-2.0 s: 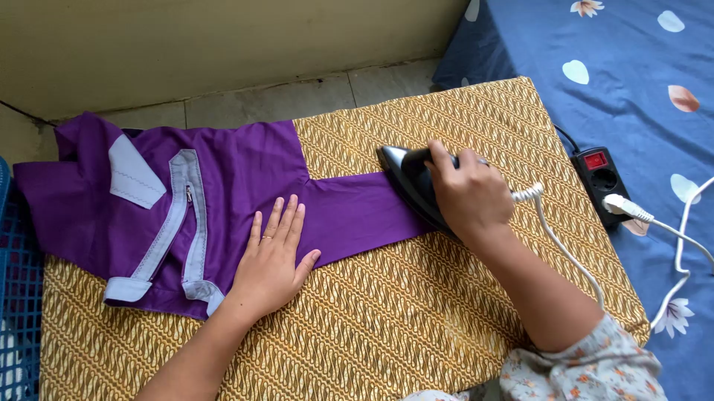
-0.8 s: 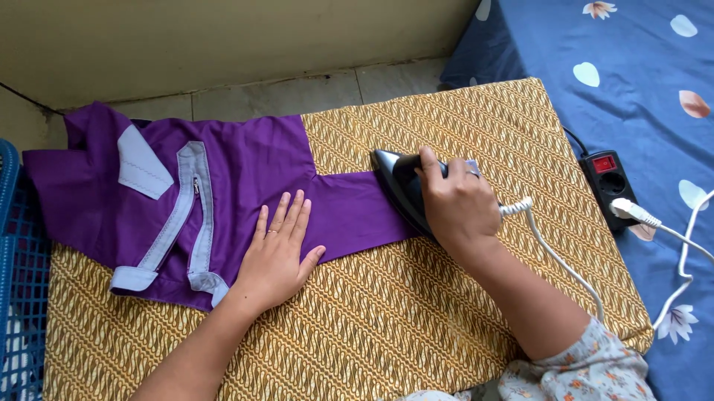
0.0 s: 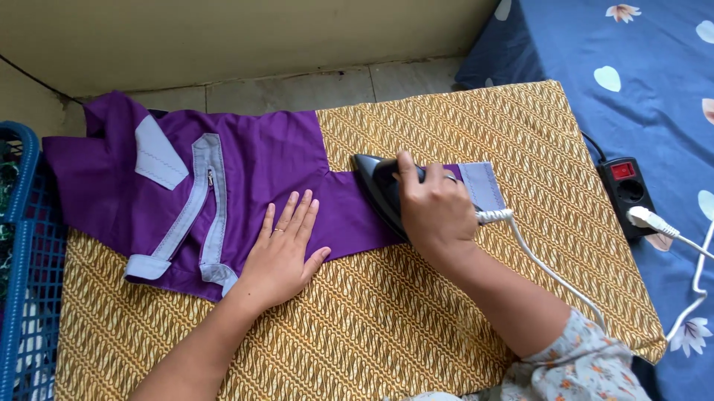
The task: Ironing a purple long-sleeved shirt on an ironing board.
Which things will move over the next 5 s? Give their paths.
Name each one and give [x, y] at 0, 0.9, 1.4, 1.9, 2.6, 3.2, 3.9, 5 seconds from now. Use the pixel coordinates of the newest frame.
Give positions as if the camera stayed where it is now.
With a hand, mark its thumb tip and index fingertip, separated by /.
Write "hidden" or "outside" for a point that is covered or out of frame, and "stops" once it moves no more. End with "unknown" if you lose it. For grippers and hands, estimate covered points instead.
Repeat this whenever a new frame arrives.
black clothes iron: [399, 198] [394, 211] [382, 203] [396, 221] [386, 199] [370, 189] [339, 217] [351, 209]
left hand: [328, 249]/[312, 199] [319, 258]/[300, 206] [318, 260]/[299, 206] [318, 260]/[294, 206] [315, 258]/[288, 207] [300, 255]/[287, 209] [289, 271]/[281, 212] [291, 270]/[267, 209]
right hand: [408, 177]/[404, 154] [399, 199]/[398, 170] [388, 188]/[385, 163] [403, 216]/[398, 186] [384, 188]/[378, 163] [354, 182]/[377, 168] [328, 229]/[345, 211] [333, 198]/[355, 189]

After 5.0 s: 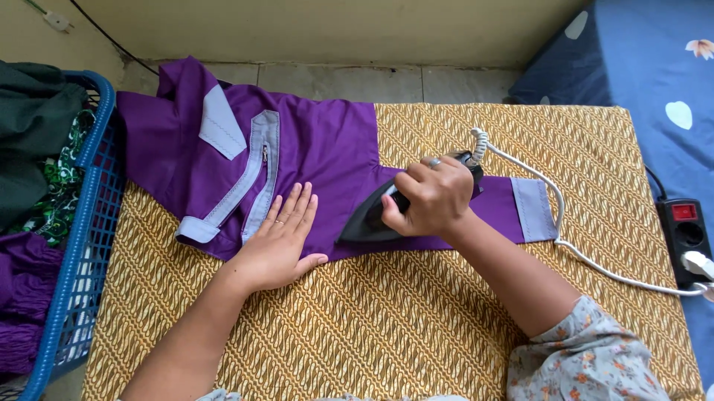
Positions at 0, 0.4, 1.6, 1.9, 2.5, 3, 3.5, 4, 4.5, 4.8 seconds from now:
black clothes iron: [402, 208] [410, 183] [425, 179] [420, 203] [445, 240] [433, 216] [438, 234] [460, 216] [434, 202] [454, 226]
left hand: [326, 258]/[312, 194] [327, 260]/[312, 194] [328, 260]/[314, 194] [324, 260]/[314, 192] [326, 258]/[316, 191] [325, 259]/[315, 192] [326, 255]/[313, 194] [374, 249]/[368, 202] stops
right hand: [385, 194]/[409, 188] [395, 159]/[415, 160] [414, 149]/[435, 158] [404, 181]/[424, 186] [427, 217]/[466, 232] [420, 188]/[452, 199] [420, 215]/[459, 227] [448, 194]/[486, 202] [419, 174]/[455, 184] [441, 204]/[480, 216]

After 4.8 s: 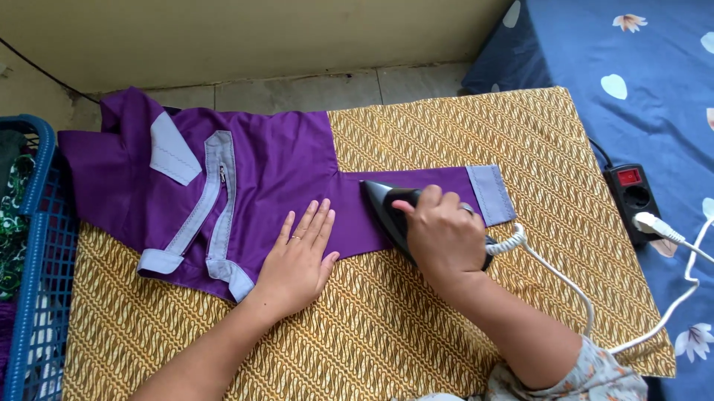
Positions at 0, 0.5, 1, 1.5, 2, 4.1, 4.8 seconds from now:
black clothes iron: [413, 221] [412, 198] [474, 206] [444, 189] [460, 214] [455, 180] [479, 210]
right hand: [396, 201]/[436, 208] [399, 172]/[435, 181] [464, 175]/[500, 184] [431, 155]/[468, 165] [450, 190]/[488, 198] [447, 146]/[482, 159] [472, 185]/[507, 199]

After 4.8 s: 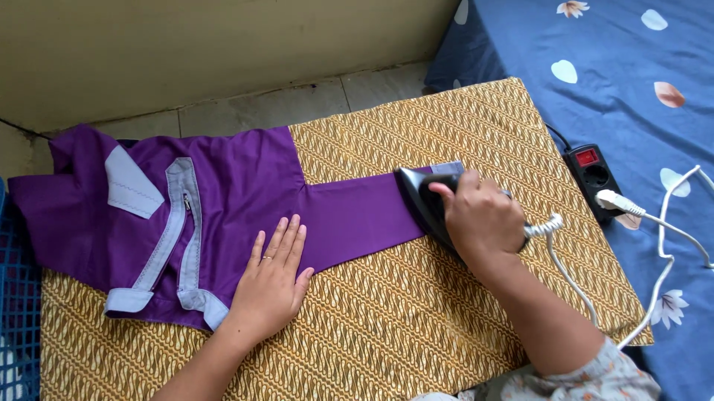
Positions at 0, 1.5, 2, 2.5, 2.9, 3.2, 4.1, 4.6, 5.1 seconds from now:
black clothes iron: [446, 206] [480, 160] [494, 185] [497, 162] [511, 142] [516, 144] [524, 153] stops
purple long-sleeved shirt: [222, 218] [222, 218] [222, 218] [222, 218] [222, 218] [222, 218] [231, 222] [230, 206] [227, 198]
left hand: [310, 271]/[300, 227] [311, 270]/[300, 226] [311, 270]/[301, 226] [310, 270]/[300, 226] [309, 270]/[299, 226] [308, 279]/[298, 232] [227, 307]/[244, 253] [195, 240]/[194, 226] [194, 227]/[193, 217]
right hand: [436, 184]/[472, 192] [473, 124]/[510, 135] [489, 152]/[529, 165] [490, 127]/[528, 138] [500, 103]/[538, 111] [508, 112]/[522, 113] [467, 229]/[464, 202] [472, 147]/[476, 143] [426, 133]/[426, 121]

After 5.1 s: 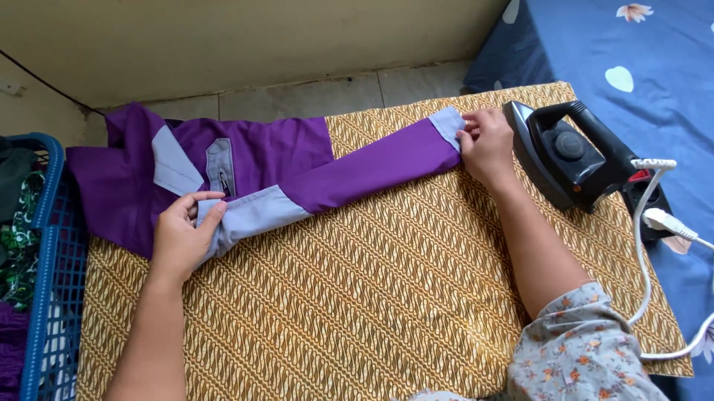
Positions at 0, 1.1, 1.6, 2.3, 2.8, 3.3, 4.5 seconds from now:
black clothes iron: [567, 153] [567, 153] [567, 153] [567, 153] [567, 153] [567, 153] [497, 194]
purple long-sleeved shirt: [257, 180] [245, 112] [187, 59] [261, 222] [263, 219] [246, 224] [238, 221]
left hand: [224, 206]/[223, 196] [133, 104]/[122, 91] unknown
right hand: [461, 131]/[463, 119] [484, 98]/[477, 92] [521, 106]/[510, 96] [496, 185]/[496, 186] [489, 189]/[503, 193] [492, 190]/[510, 194] [495, 178]/[496, 144]

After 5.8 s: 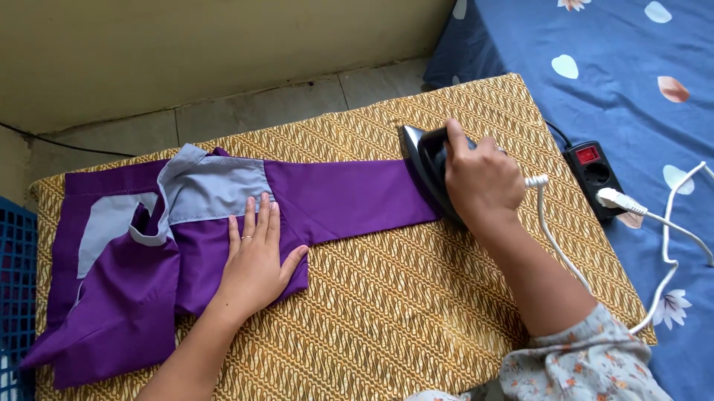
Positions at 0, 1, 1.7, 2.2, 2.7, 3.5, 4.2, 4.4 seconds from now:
black clothes iron: [445, 175] [459, 207] [358, 212] [317, 195] [329, 226] [322, 225] [315, 211] [310, 208]
left hand: [304, 247]/[269, 201] [303, 252]/[268, 200] [302, 257]/[250, 198] [301, 257]/[247, 199] [300, 259]/[245, 200] [296, 265]/[242, 201] stops
right hand: [449, 148]/[450, 123] [461, 196]/[449, 175] [357, 203]/[341, 181] [312, 176]/[306, 152] [328, 217]/[317, 187] [320, 215]/[313, 185] [314, 200]/[307, 173] [316, 192]/[302, 167]

